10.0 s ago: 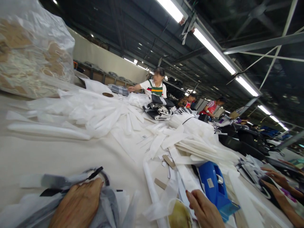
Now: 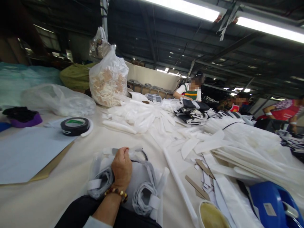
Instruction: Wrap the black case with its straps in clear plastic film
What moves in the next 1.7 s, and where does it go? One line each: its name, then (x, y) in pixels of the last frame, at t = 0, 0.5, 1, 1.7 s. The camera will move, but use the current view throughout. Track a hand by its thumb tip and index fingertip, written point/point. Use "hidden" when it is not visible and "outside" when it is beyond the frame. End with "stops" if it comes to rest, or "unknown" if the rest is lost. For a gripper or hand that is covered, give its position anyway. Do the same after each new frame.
black case with grey straps: (116, 206) (113, 201) (119, 194) (126, 185)
translucent plastic film strip: hidden hidden (138, 149) (144, 144)
left hand: (126, 150)/(128, 150) (126, 147)/(128, 148) (133, 153)/(133, 145) (138, 163)/(143, 164)

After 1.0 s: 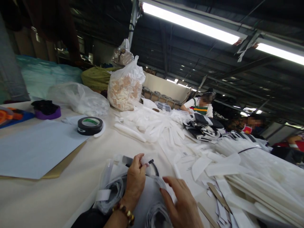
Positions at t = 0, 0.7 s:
black case with grey straps: (126, 212) (132, 201)
translucent plastic film strip: (149, 161) (156, 156)
left hand: (144, 164)/(144, 156) (147, 176)/(152, 179)

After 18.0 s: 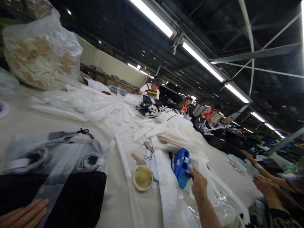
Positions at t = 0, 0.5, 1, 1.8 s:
black case with grey straps: hidden hidden (51, 196) (57, 194)
translucent plastic film strip: hidden hidden (55, 187) (63, 188)
piece of clear tape: (188, 174) (156, 183) (71, 207) (68, 180)

